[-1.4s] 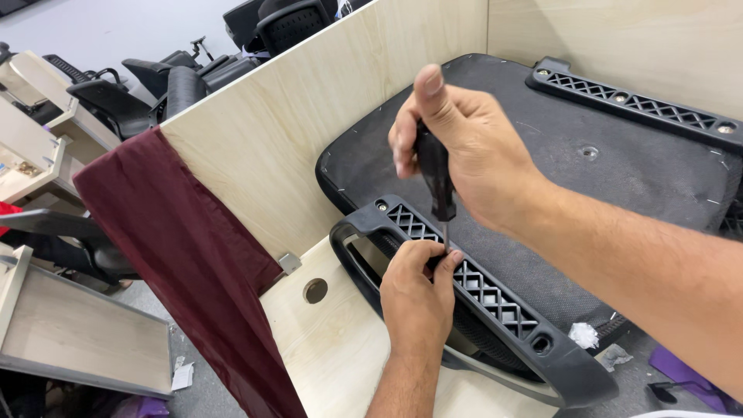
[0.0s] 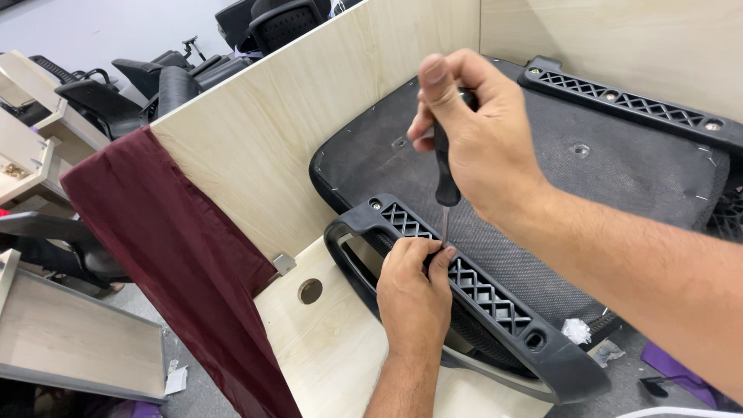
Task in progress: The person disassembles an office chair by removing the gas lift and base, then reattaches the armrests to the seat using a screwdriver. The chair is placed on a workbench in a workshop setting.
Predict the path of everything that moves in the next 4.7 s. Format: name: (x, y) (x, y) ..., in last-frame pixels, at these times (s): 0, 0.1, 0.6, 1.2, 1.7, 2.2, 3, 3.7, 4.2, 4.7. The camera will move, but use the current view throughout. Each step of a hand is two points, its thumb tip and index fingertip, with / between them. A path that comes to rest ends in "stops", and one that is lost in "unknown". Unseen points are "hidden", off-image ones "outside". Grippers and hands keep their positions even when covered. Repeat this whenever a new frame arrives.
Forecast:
black-handled screwdriver: (447, 180) (448, 181) (440, 194) (434, 185) (435, 188) (422, 188) (427, 188) (440, 182) (430, 180) (434, 182)
right hand: (435, 76)/(422, 115) (435, 81)/(431, 119) (412, 91)/(404, 146) (427, 51)/(426, 133) (406, 115)/(411, 106) (426, 115)/(397, 100) (413, 103)/(405, 117) (461, 52)/(408, 99) (444, 92)/(407, 104) (425, 112)/(424, 101)

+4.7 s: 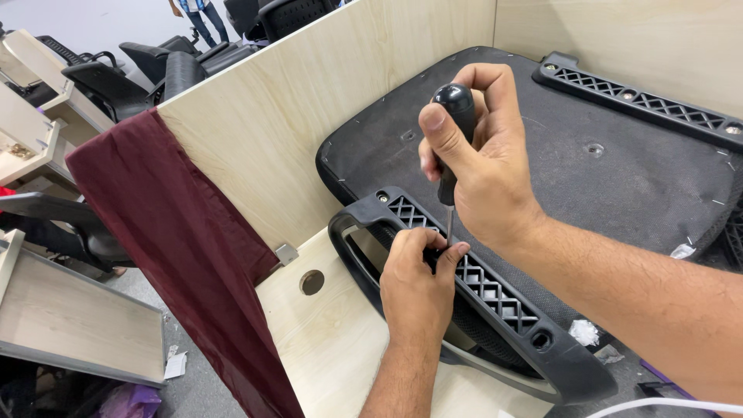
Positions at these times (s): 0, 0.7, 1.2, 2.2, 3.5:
black-handled screwdriver: (448, 178) (448, 170) (447, 178) (448, 168) (535, 133)
left hand: (466, 245)/(441, 248) (455, 260)/(438, 238) (453, 256)/(445, 243) (452, 257)/(445, 245) (440, 252)/(447, 240)
right hand: (444, 104)/(441, 94) (459, 95)/(427, 102) (457, 103)/(441, 84) (477, 75)/(452, 82) (537, 0)/(511, 57)

